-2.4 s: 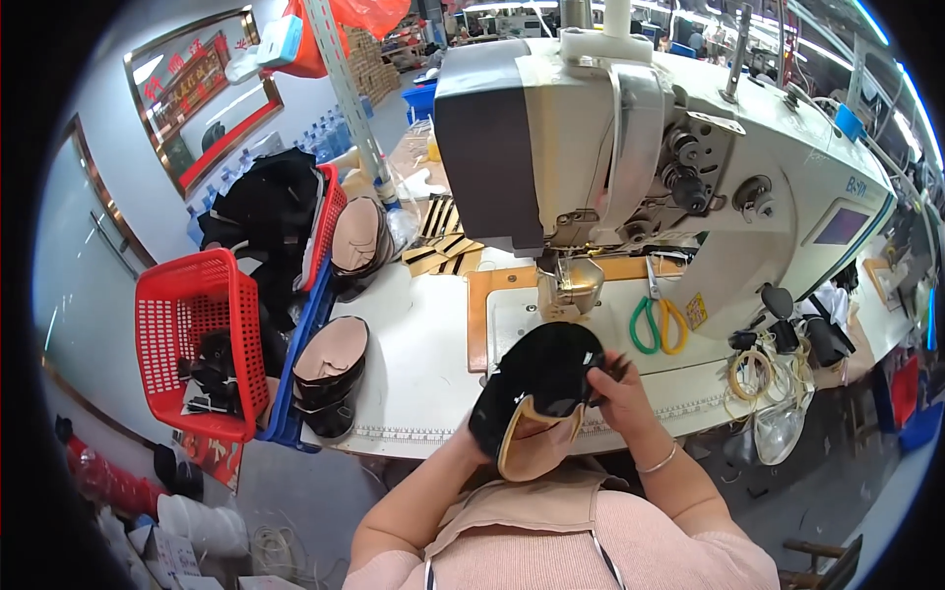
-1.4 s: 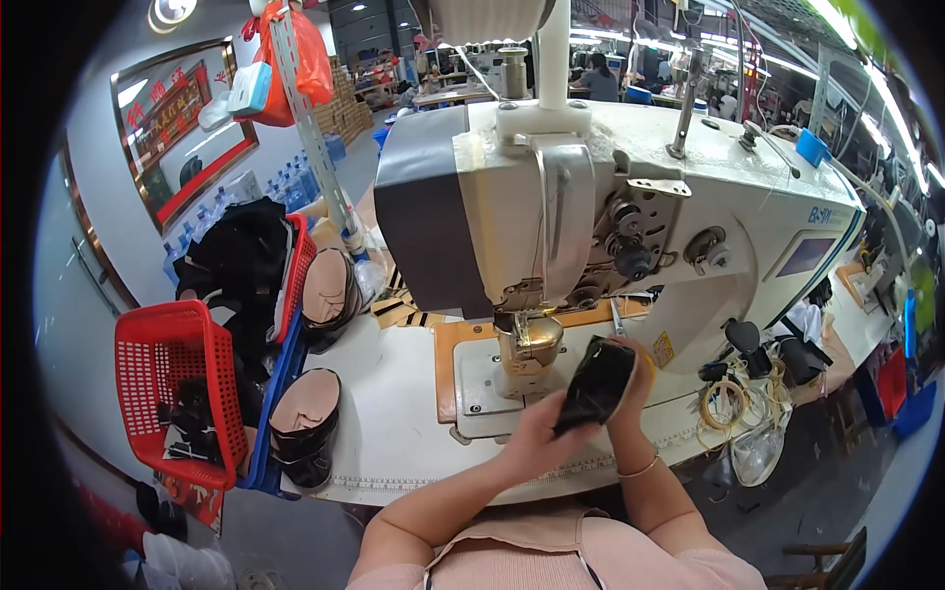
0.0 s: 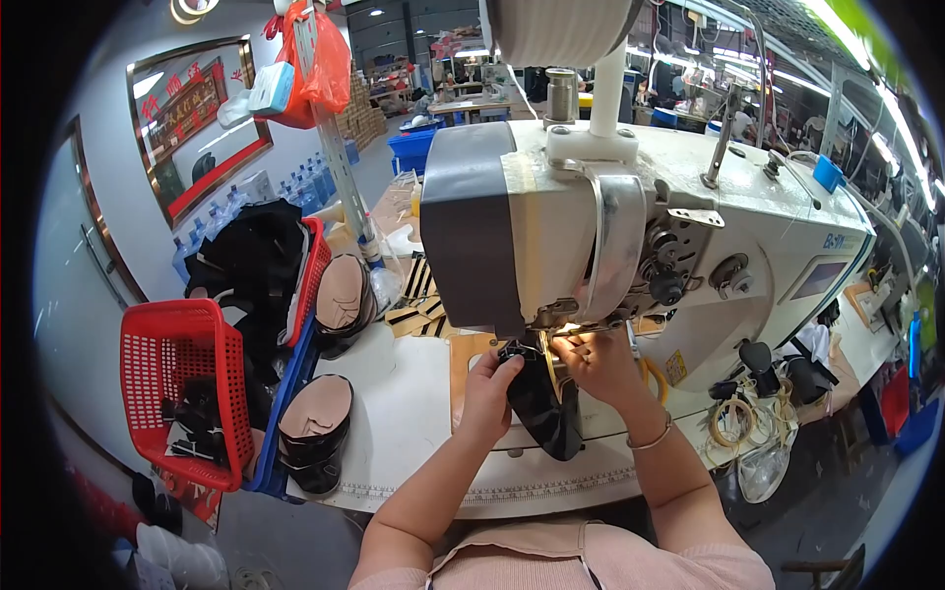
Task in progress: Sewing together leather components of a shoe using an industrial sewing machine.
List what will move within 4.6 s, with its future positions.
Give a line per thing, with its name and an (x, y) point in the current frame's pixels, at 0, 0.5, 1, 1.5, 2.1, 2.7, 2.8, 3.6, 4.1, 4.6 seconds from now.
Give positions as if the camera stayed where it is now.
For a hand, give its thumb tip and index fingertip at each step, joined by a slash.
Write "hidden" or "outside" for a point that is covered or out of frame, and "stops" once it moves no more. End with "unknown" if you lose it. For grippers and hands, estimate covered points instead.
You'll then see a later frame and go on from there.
black patent shoe upper with tan lining: (543, 401) (527, 392) (588, 455) (573, 474) (575, 478) (564, 436) (564, 432) (547, 430) (517, 432) (513, 437)
small metal thread snips: hidden (604, 359) hidden hidden hidden (618, 463) (619, 466) (601, 446) (584, 452) (576, 454)
left hand: (518, 357)/(516, 356) (528, 355)/(528, 334) (581, 418)/(588, 409) (541, 423)/(545, 423) (532, 439)/(534, 437) (573, 451)/(566, 424) (574, 452)/(566, 424) (561, 446)/(559, 421) (540, 448)/(543, 429) (534, 449)/(534, 433)
right hand: (561, 347)/(566, 341) (591, 349)/(589, 334) (620, 433)/(629, 429) (561, 429)/(563, 431) (547, 442)/(551, 439) (594, 453)/(601, 439) (595, 450)/(601, 439) (576, 451)/(583, 441) (554, 452)/(562, 440) (549, 452)/(559, 441)

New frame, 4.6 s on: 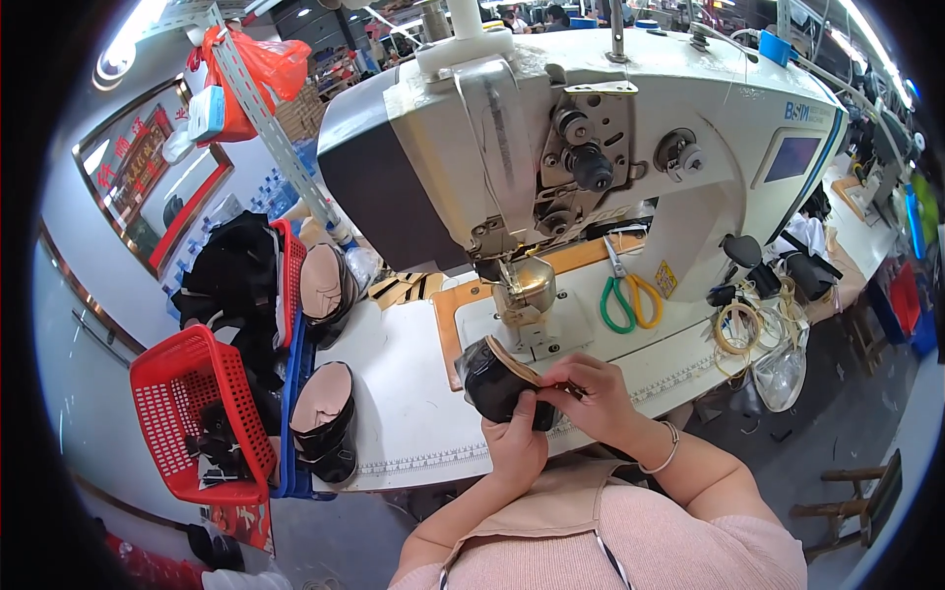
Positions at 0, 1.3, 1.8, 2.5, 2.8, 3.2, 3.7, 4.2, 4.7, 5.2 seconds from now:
black patent shoe upper with tan lining: (503, 383) (523, 321) (534, 337) (534, 337) (532, 337) (531, 336) (532, 336) (534, 337) (526, 352) (521, 357)
left hand: (527, 392)/(524, 375) (519, 317)/(517, 296) (510, 292)/(502, 284) (509, 293)/(499, 287) (509, 290)/(499, 286) (511, 296)/(500, 288) (513, 295)/(502, 288) (510, 295)/(499, 288) (484, 294)/(500, 289) (474, 294)/(493, 287)
right hand: (544, 393)/(550, 379) (549, 288)/(543, 283) (529, 278)/(533, 271) (534, 297)/(526, 278) (534, 300)/(524, 281) (537, 302)/(526, 281) (535, 307)/(527, 280) (554, 293)/(556, 270) (555, 307)/(553, 269) (545, 301)/(540, 299)

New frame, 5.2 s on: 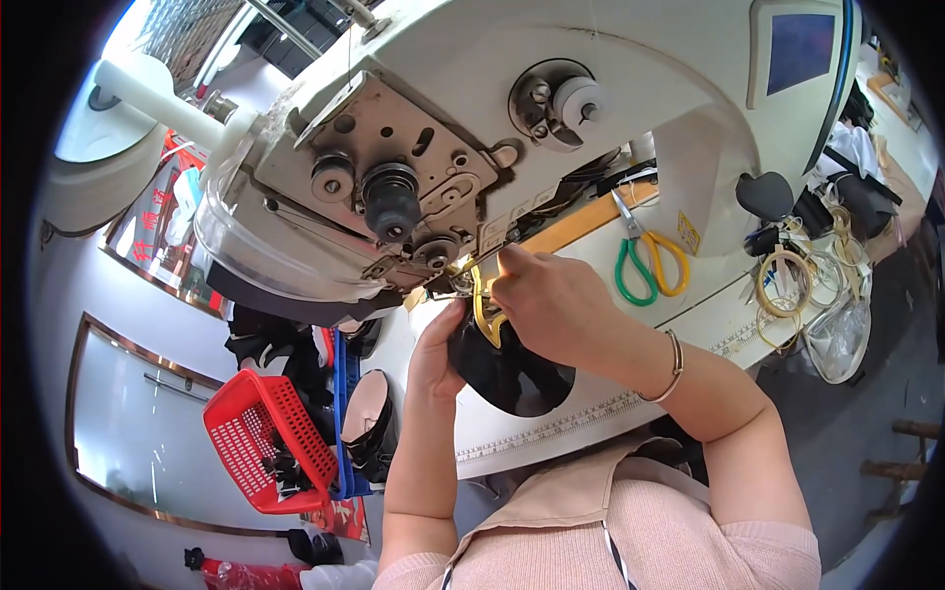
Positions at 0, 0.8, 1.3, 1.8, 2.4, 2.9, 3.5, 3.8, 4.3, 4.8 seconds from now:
black patent shoe upper with tan lining: (511, 361) (518, 348) (517, 345) (521, 344) (530, 344) (542, 342) (519, 348) (513, 347) stops
small metal thread snips: hidden hidden hidden hidden (582, 290) (580, 282) (556, 317) (548, 323) (539, 315) (541, 297)
left hand: (456, 301)/(478, 287) (474, 297)/(480, 283) (487, 295)/(487, 287) (496, 294)/(495, 286) (516, 337)/(520, 320) (521, 334)/(523, 316) (495, 329)/(516, 297) (514, 329)/(533, 305) (519, 318)/(519, 304) (513, 328)/(506, 310)
right hand: (520, 302)/(518, 298) (518, 301)/(509, 293) (531, 301)/(519, 294) (535, 295)/(521, 281) (560, 293)/(561, 284) (556, 317)/(554, 302) (537, 325)/(517, 305) (525, 337)/(517, 316) (529, 329)/(544, 317) (521, 329)/(532, 332)

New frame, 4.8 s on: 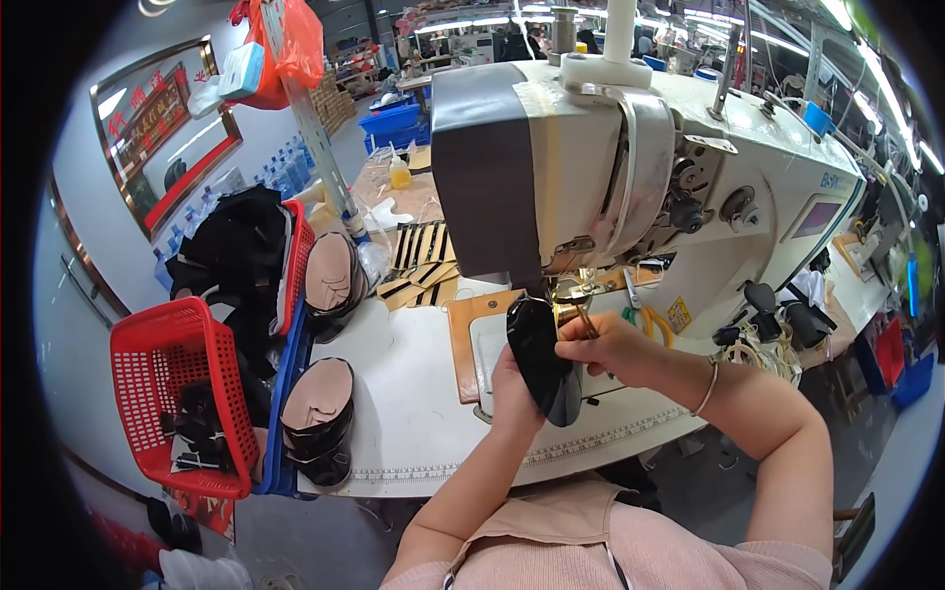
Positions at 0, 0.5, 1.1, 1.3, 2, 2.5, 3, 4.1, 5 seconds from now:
black patent shoe upper with tan lining: (540, 360) (541, 355) (550, 364) (549, 366) (544, 364) (546, 366) (551, 366) (554, 366) (561, 361)
small metal thread snips: (588, 324) (585, 358) (595, 345) hidden hidden hidden hidden (612, 331) (616, 324)
right hand: (562, 348)/(566, 354) (565, 351)/(566, 342) (584, 355)/(598, 298) (585, 363)/(582, 314) (573, 357)/(572, 342) (571, 359)/(575, 344) (574, 359)/(577, 343) (583, 341)/(589, 326) (588, 341)/(591, 340)

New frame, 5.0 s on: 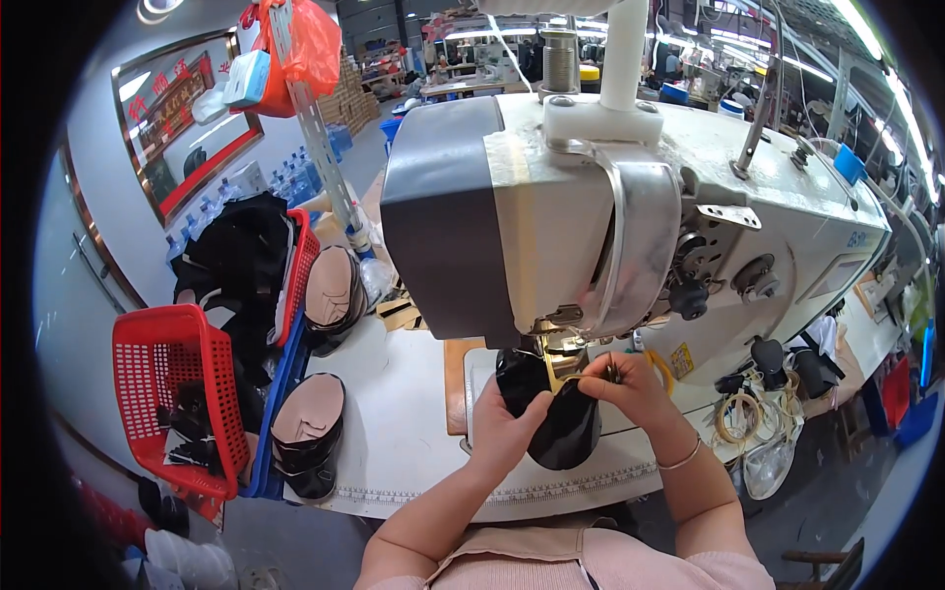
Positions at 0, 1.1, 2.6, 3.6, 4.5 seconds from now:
black patent shoe upper with tan lining: (551, 406) (550, 398) (527, 381) (540, 376) (544, 382)
small metal thread snips: (611, 372) (589, 397) (581, 391) hidden hidden
left hand: (549, 394)/(533, 372) (541, 366)/(527, 343) (506, 360)/(505, 327) (527, 384)/(539, 364) (513, 372)/(525, 364)
right hand: (580, 387)/(584, 385) (567, 385)/(566, 358) (573, 379)/(567, 346) stops

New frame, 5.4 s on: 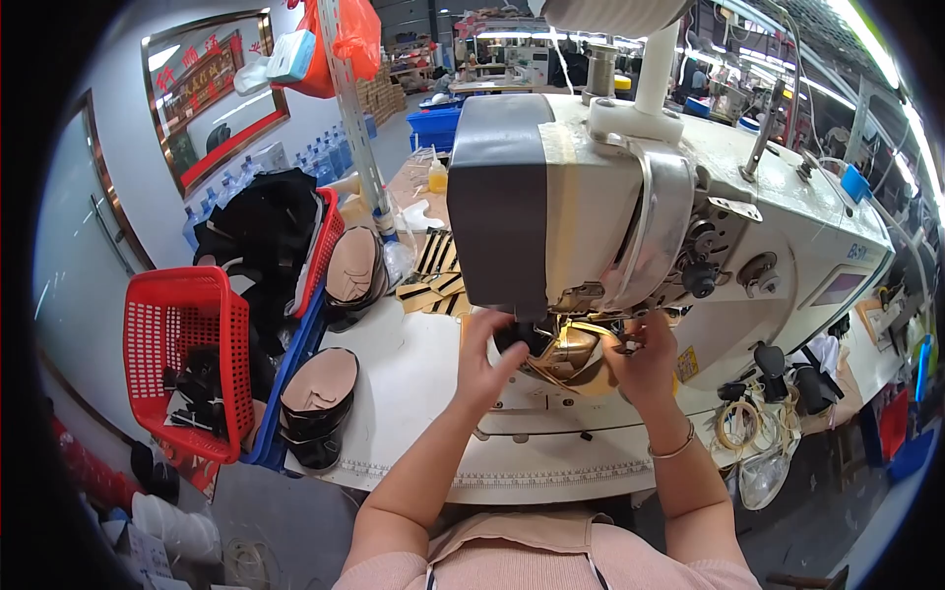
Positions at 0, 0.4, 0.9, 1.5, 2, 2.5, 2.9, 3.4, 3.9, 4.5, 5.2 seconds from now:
black patent shoe upper with tan lining: (555, 357) (540, 358) (524, 358) (529, 360) (536, 354) (538, 354) (545, 362) (539, 366) (538, 364) (544, 351) (552, 348)
small metal thread snips: (628, 342) (626, 370) (574, 404) (575, 402) (608, 396) (619, 385) (650, 374) (610, 387) (608, 370) (595, 388) (577, 411)
left hand: (525, 346)/(520, 324) (513, 349)/(513, 320) (517, 358)/(516, 332) (522, 363)/(509, 330) (527, 353)/(515, 331) (528, 356)/(517, 333) (525, 375)/(517, 344) (533, 378)/(525, 348) (539, 380)/(530, 354) (520, 350)/(520, 329) (543, 345)/(541, 333)
right hand: (609, 346)/(618, 323) (619, 348)/(622, 332) (570, 378)/(567, 356) (559, 393)/(569, 358) (595, 381)/(602, 349) (608, 369)/(620, 340) (619, 383)/(621, 332) (614, 369)/(589, 343) (611, 349)/(588, 335) (609, 363)/(595, 345) (598, 389)/(583, 362)

